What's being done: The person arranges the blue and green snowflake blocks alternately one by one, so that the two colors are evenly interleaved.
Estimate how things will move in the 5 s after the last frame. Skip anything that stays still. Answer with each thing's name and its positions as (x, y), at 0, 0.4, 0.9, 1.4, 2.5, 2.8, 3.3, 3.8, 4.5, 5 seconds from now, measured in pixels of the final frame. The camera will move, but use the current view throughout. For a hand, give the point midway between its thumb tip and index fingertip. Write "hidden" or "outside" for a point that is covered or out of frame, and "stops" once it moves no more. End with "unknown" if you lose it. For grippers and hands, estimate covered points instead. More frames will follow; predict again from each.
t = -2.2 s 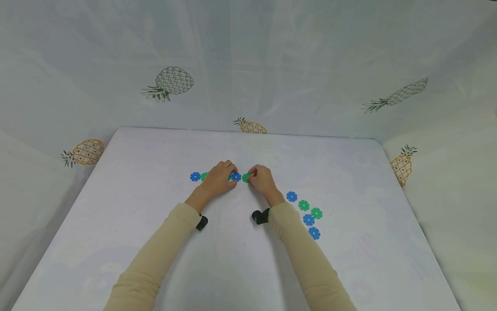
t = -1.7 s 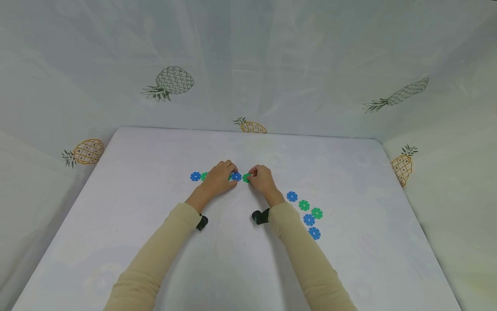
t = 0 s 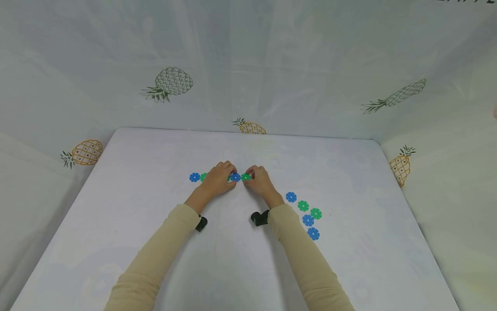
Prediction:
right hand: (246, 178) (246, 178) (246, 178) (259, 173) (298, 194) (299, 198) (296, 200) stops

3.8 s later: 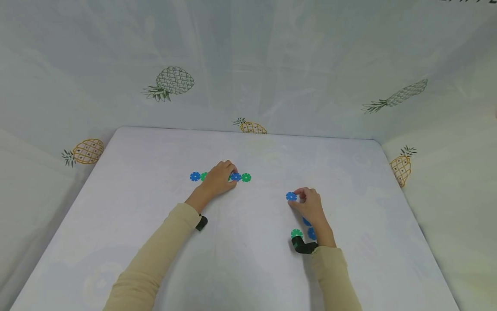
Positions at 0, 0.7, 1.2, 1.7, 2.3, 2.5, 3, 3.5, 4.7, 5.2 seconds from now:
blue snowflake block: (291, 196) (291, 197) (291, 197) (291, 197) (291, 196) (291, 196) (291, 196) (292, 197) (273, 182) (258, 178)
left hand: (237, 178) (238, 176) (243, 177) stops
right hand: (295, 200) (295, 200) (295, 200) (295, 200) (295, 200) (295, 200) (295, 200) (296, 200) (276, 185) (260, 180)

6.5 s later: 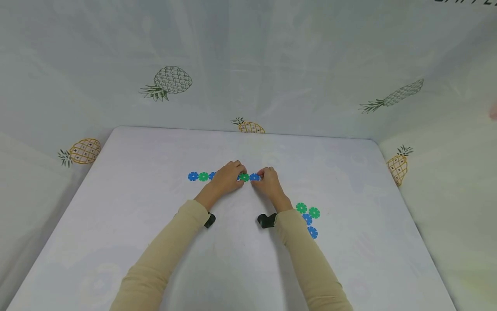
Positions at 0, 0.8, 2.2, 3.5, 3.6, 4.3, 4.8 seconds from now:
right hand: (256, 179) (256, 179) (256, 179) (287, 187) (292, 189) (304, 215) (303, 236)

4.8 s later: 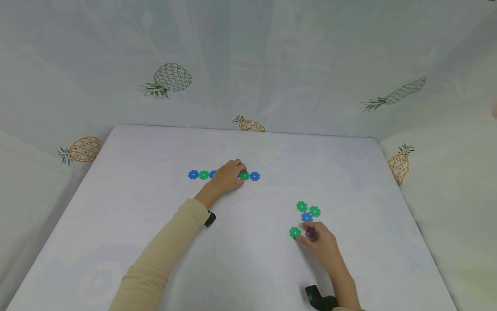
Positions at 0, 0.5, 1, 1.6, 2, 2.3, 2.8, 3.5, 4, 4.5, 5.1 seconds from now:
left hand: (246, 177) (246, 177) (246, 176) (245, 176) (248, 175) (254, 176) stops

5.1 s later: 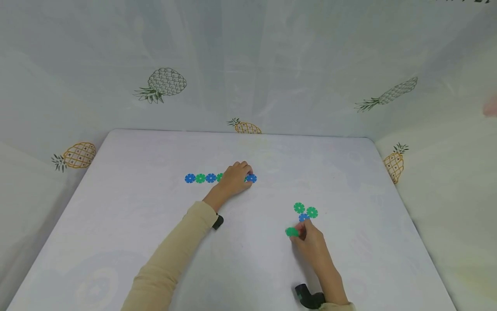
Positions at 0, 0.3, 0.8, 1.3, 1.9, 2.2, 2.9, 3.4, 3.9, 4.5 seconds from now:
green snowflake block: (292, 232) (286, 222) (275, 201) (268, 186) (264, 179) stops
right hand: (297, 237) (292, 228) (281, 204) (273, 187) (268, 179) (267, 179) stops

